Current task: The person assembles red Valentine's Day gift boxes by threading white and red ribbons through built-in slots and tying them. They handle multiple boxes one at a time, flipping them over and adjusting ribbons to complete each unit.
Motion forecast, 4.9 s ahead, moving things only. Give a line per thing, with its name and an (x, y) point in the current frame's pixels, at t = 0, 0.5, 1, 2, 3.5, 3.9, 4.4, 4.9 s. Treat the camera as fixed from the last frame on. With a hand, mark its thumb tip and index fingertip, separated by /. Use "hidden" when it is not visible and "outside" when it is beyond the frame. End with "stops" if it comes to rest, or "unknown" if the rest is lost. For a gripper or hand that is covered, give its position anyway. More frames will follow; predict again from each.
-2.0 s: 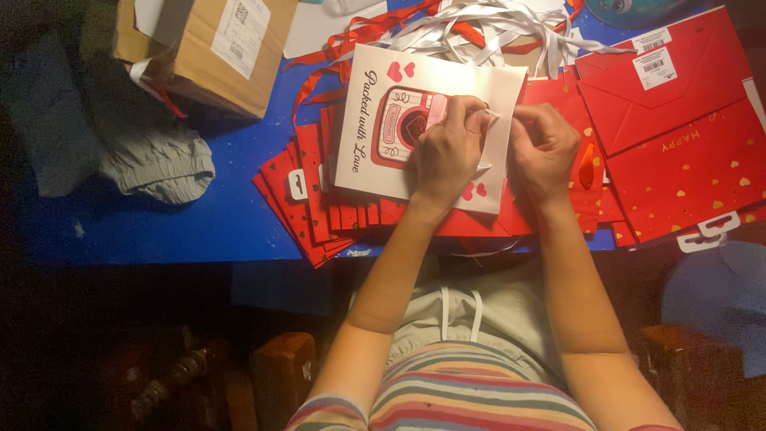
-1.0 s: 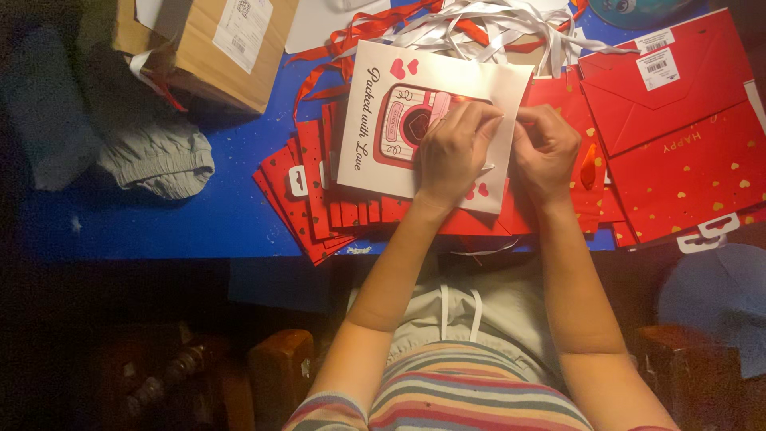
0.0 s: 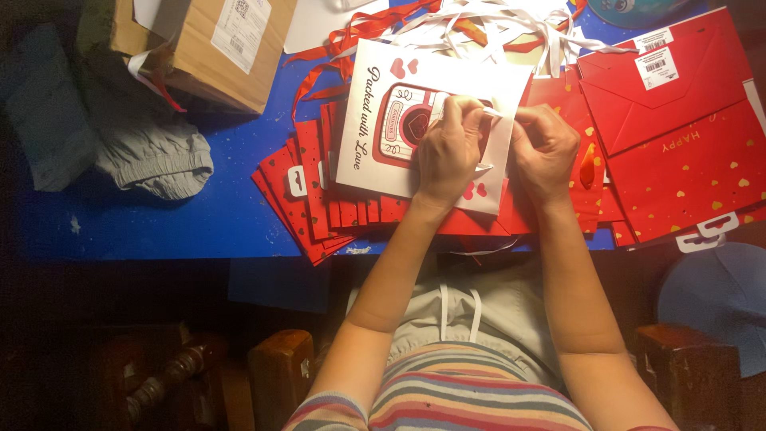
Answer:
white "Packed with Love" gift bag: (430, 125) (429, 125) (430, 125) (430, 125) (420, 107) stops
white ribbon handle: (487, 122) (483, 132) (486, 134) (484, 138) (455, 65) (471, 86) (443, 88) (441, 85)
left hand: (485, 109)/(476, 106) (495, 122)/(488, 111) (492, 126)/(500, 91) (496, 122)/(492, 115) (487, 126)/(480, 120) stops
right hand: (507, 121)/(509, 114) (505, 121)/(509, 116) (508, 123)/(510, 114) (507, 120)/(508, 117) (508, 138)/(510, 109) (502, 129)/(506, 117) (517, 122)/(519, 121) (519, 120)/(518, 99)

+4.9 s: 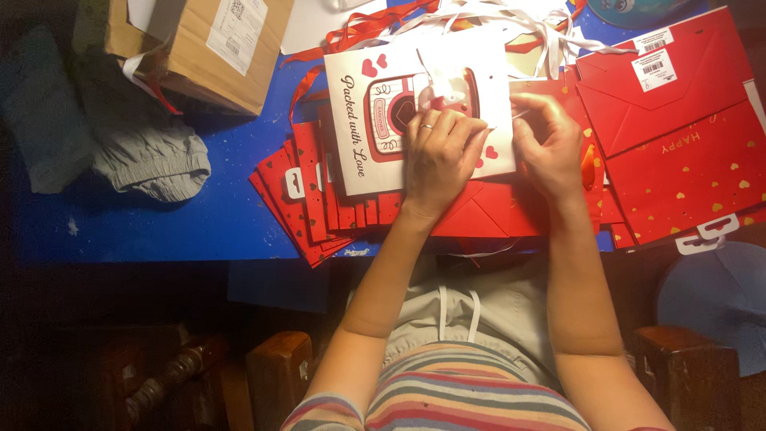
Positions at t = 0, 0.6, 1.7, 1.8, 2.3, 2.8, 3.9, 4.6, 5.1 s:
white ribbon handle: (437, 86) (423, 88) (433, 87) (432, 87) (424, 93) (508, 122) (551, 130) (562, 132) (548, 144)
left hand: (487, 133)/(480, 126) (507, 139)/(471, 133) (494, 137)/(478, 135) stops
right hand: (517, 121)/(516, 100) (504, 140)/(494, 128) (504, 127)/(504, 123) (512, 120)/(512, 117) (497, 135)/(501, 124) (505, 132)/(508, 117) (517, 121)/(520, 119) (515, 122)/(522, 116) (516, 119)/(527, 112)

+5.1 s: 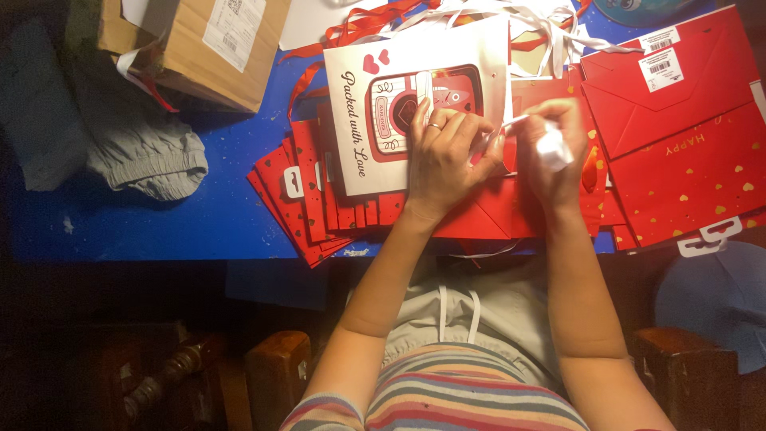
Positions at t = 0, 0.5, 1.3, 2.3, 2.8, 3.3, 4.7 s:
white "Packed with Love" gift bag: (418, 107) (418, 106) (421, 104) (420, 104) (418, 106) (416, 110) (696, 158)
white ribbon handle: (552, 145) (519, 156) (523, 161) (525, 169) (571, 121) hidden hidden
red gift bag with gold hearts: (497, 187) (497, 187) (497, 187) (497, 187) (497, 187) (497, 187) (513, 179)
left hand: (499, 140)/(485, 131) (505, 139)/(488, 132) (491, 138)/(493, 127) (496, 132)/(480, 133) (477, 129)/(466, 127) (473, 130)/(463, 132) (550, 209)/(556, 192)
right hand: (520, 120)/(531, 113) (500, 135)/(511, 124) (512, 134)/(513, 125) (506, 155)/(504, 122) (543, 67)/(539, 58) (551, 15)/outside (631, 204)/(619, 193)

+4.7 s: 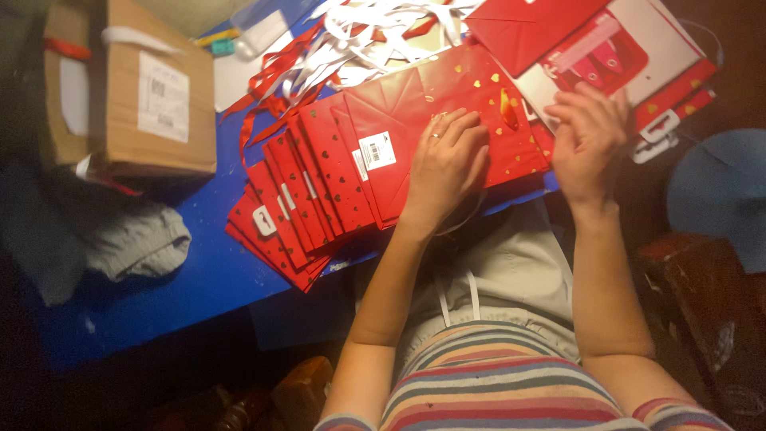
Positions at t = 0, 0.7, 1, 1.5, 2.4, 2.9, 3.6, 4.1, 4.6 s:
white "Packed with Love" gift bag: (604, 54) (582, 36) stops
red gift bag with gold hearts: (440, 132) (387, 139) (374, 136) (356, 140) stops
red ribbon handle: (509, 110) (509, 110) (422, 97) (393, 108) (411, 102) (406, 106) (416, 151) (411, 109) (407, 104)
left hand: (487, 147)/(485, 130) (421, 127)/(406, 114) (410, 104)/(401, 101) (389, 108)/(382, 109) (401, 109)/(391, 104) (402, 111)/(391, 113) (400, 105)/(391, 106) (411, 108)/(397, 106) (408, 107)/(393, 100)
right hand: (564, 118)/(549, 112) (447, 130)/(444, 106) (433, 131)/(418, 113) (409, 103)/(400, 63) (425, 101)/(424, 96) (419, 105)/(418, 98) (419, 106)/(418, 100) stops

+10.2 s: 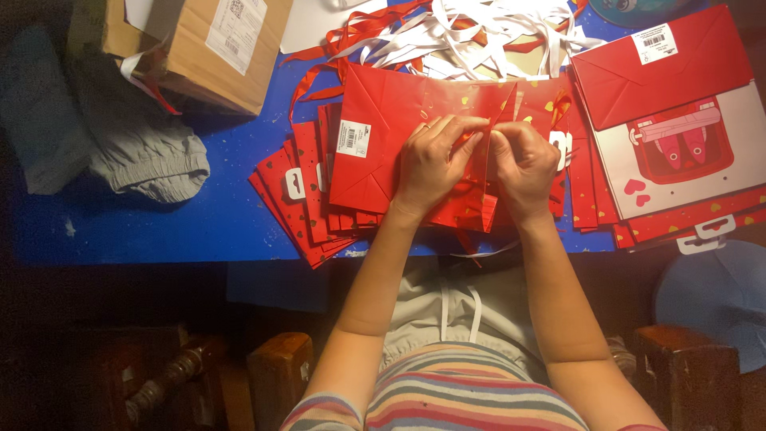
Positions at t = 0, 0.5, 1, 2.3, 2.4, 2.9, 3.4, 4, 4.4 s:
red gift bag with gold hearts: (424, 146) (424, 146) (431, 115) (433, 99) stops
red ribbon handle: (482, 129) (419, 141) (400, 88) (414, 80) (415, 80) (416, 79) (418, 79) (418, 79) (433, 89)
left hand: (479, 136)/(479, 124) (443, 117)/(430, 101) (486, 160)/(472, 150) (490, 133)/(486, 125) (490, 133)/(483, 125) (494, 136)/(486, 127) (501, 143)/(472, 133) (493, 135)/(474, 135) (495, 137)/(477, 134)
right hand: (491, 130)/(494, 131) (500, 127)/(495, 123) (503, 137)/(502, 116) (521, 123)/(529, 122) (511, 128)/(523, 114) (516, 125)/(519, 122) (495, 143)/(495, 128) (492, 135)/(497, 122) (512, 126)/(518, 116)

